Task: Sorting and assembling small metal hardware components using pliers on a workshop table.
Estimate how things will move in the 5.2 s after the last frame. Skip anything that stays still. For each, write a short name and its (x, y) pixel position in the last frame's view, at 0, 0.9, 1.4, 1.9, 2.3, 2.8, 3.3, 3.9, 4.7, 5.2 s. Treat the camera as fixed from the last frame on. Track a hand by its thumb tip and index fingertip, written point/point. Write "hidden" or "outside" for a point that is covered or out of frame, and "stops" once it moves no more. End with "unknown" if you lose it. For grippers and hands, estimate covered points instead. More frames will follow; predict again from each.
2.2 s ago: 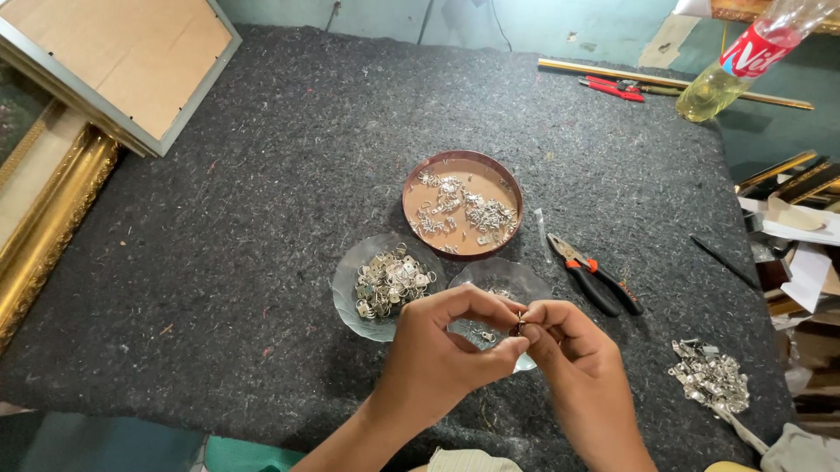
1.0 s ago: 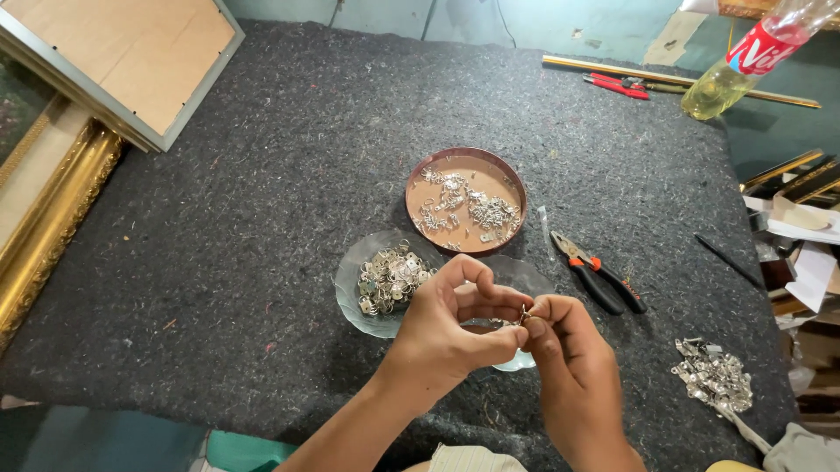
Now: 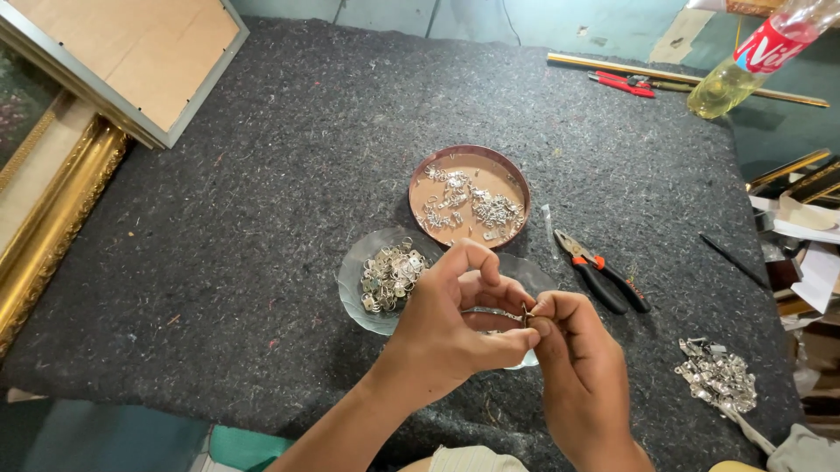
small metal D-ring hanger: (525, 315) (516, 316) (516, 311) (518, 311) (515, 318) (525, 313) (538, 307) (542, 307) (553, 299) (554, 309)
left hand: (528, 338)/(494, 289) (506, 301)/(477, 275) (513, 298)/(505, 285) (511, 302)/(487, 286) (515, 304)/(487, 287) (519, 296)/(503, 286) (528, 301)/(531, 299) (533, 300)/(535, 301) (541, 306)/(549, 299) (548, 315)/(552, 317)
right hand: (542, 321)/(533, 319) (533, 316)/(524, 319) (529, 313)/(529, 307) (522, 318)/(523, 309) (527, 327)/(523, 335) (533, 321)/(537, 318) (547, 314)/(548, 317) (548, 318)/(552, 312) (563, 314)/(559, 297) (552, 318)/(558, 310)

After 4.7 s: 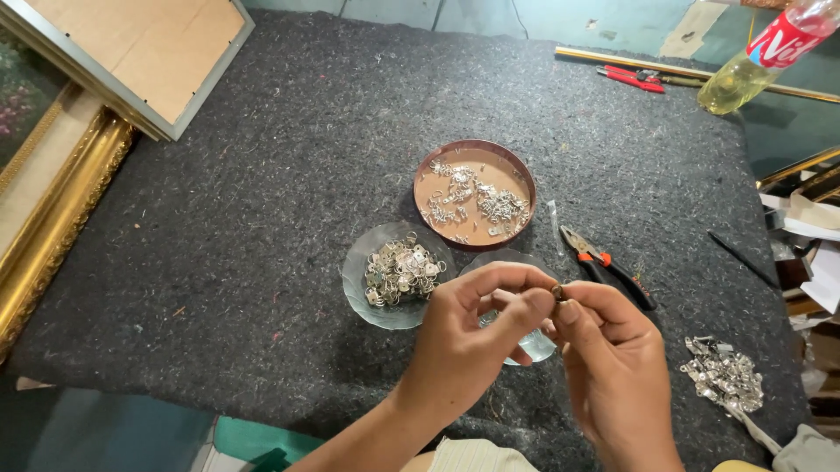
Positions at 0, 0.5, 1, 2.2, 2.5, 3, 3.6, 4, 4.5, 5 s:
pliers with orange and black handles: (597, 261) (597, 261) (597, 261) (597, 261) (600, 258) (618, 241) (655, 259) (639, 285) (558, 327) (557, 336)
small metal D-ring hanger: (558, 294) (559, 304) (560, 297) (476, 291) (443, 300) (429, 326) (468, 294) (478, 281) (470, 265) (497, 278)
left hand: (546, 300)/(554, 292) (553, 308)/(557, 310) (552, 300)/(560, 299) (469, 298)/(472, 298) (435, 309)/(439, 300) (421, 331)/(424, 322) (459, 297)/(464, 294) (467, 281)/(478, 281) (455, 263)/(465, 267) (479, 278)/(487, 279)
right hand: (568, 309)/(563, 291) (557, 312)/(563, 305) (561, 305)/(558, 309) (602, 284)/(592, 275) (590, 290)/(601, 266) (618, 250)/(614, 265) (668, 270)/(650, 289) (644, 282)/(625, 316) (540, 346)/(537, 317) (543, 359)/(554, 341)

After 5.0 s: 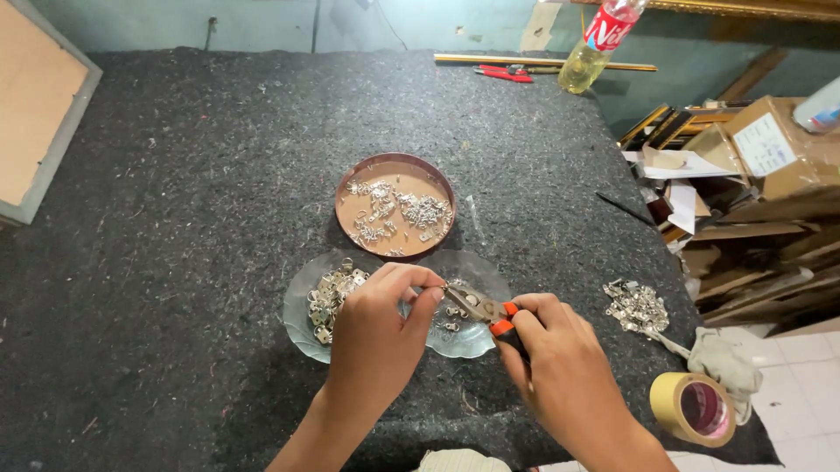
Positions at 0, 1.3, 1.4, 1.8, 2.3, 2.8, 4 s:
pliers with orange and black handles: (509, 321) (516, 254) (513, 251) (521, 244) stops
left hand: (431, 291)/(438, 290) (415, 306)/(413, 293) (407, 307)/(405, 294) (403, 288)/(405, 279) (379, 230)/(381, 228) (386, 196)/(380, 198) (405, 208)/(410, 208)
right hand: (505, 346)/(509, 327) (518, 267)/(525, 265) (514, 272)/(524, 261) (511, 267)/(520, 261) (510, 264)/(515, 261) (508, 260)/(517, 254) (511, 251)/(525, 251)

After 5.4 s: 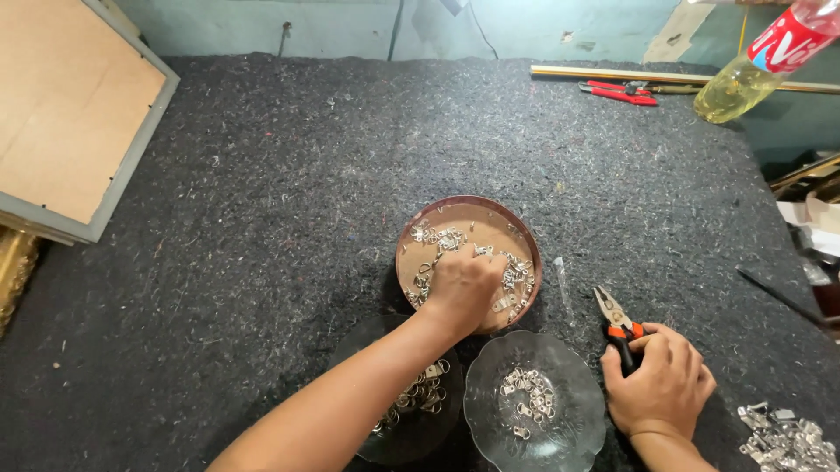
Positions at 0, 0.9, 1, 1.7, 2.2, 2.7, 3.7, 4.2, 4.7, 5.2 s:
small metal D-ring hanger: hidden (549, 407) (559, 438) outside outside outside outside outside outside outside
left hand: (473, 277)/(482, 290) (549, 406)/(528, 420) (554, 436)/(532, 455) outside outside outside outside outside outside outside
right hand: (613, 352)/(635, 354) (622, 365)/(638, 356) (615, 364)/(640, 357) outside outside outside outside outside outside outside

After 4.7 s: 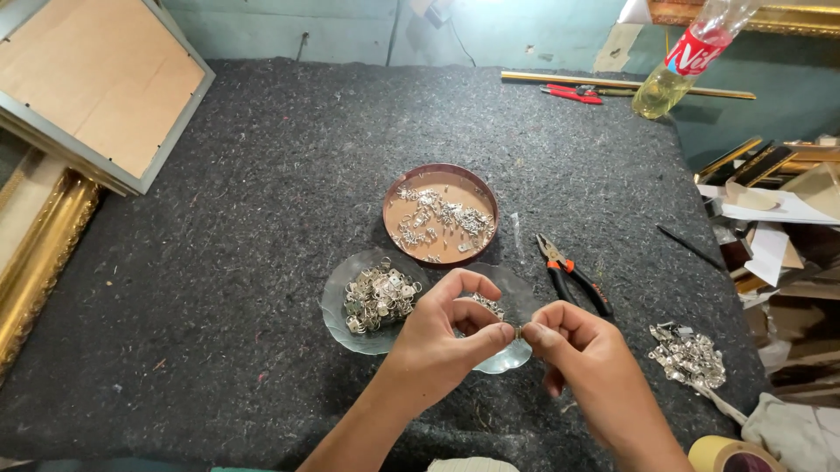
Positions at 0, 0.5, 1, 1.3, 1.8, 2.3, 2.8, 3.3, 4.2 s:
small metal D-ring hanger: (518, 332) (517, 328) (513, 320) (519, 322) (525, 309) (532, 313) stops
left hand: (514, 326)/(498, 301) (515, 327)/(484, 302) (510, 320)/(474, 292) (510, 319)/(478, 284) (524, 331)/(516, 306) (525, 333)/(520, 313) (522, 331)/(516, 322) (519, 323)/(513, 331) (524, 314)/(525, 329)
right hand: (527, 323)/(533, 344) (530, 329)/(532, 346) (526, 329)/(528, 337) (526, 325)/(511, 321) (540, 318)/(529, 315) (546, 319)/(536, 323) (547, 322)/(539, 332) (543, 327)/(537, 337) (537, 327)/(547, 318)

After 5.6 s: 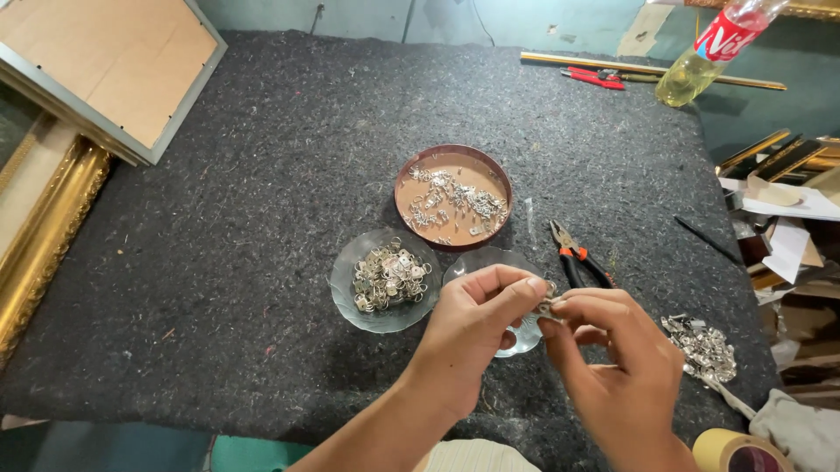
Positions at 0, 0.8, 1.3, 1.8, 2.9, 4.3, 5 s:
small metal D-ring hanger: (547, 302) (552, 308) (560, 298) (567, 303) (562, 297) (573, 292) (527, 296)
left hand: (540, 286)/(537, 296) (543, 291)/(545, 300) (555, 297)/(554, 292) (558, 302)/(564, 309) (552, 303)/(554, 305) (575, 293)/(579, 297) (523, 296)/(521, 306)
right hand: (548, 320)/(556, 312) (561, 312)/(562, 306) (570, 307)/(572, 309) (574, 317)/(583, 330) (570, 309)/(567, 303) (582, 300)/(568, 295) (582, 277)/(574, 268)

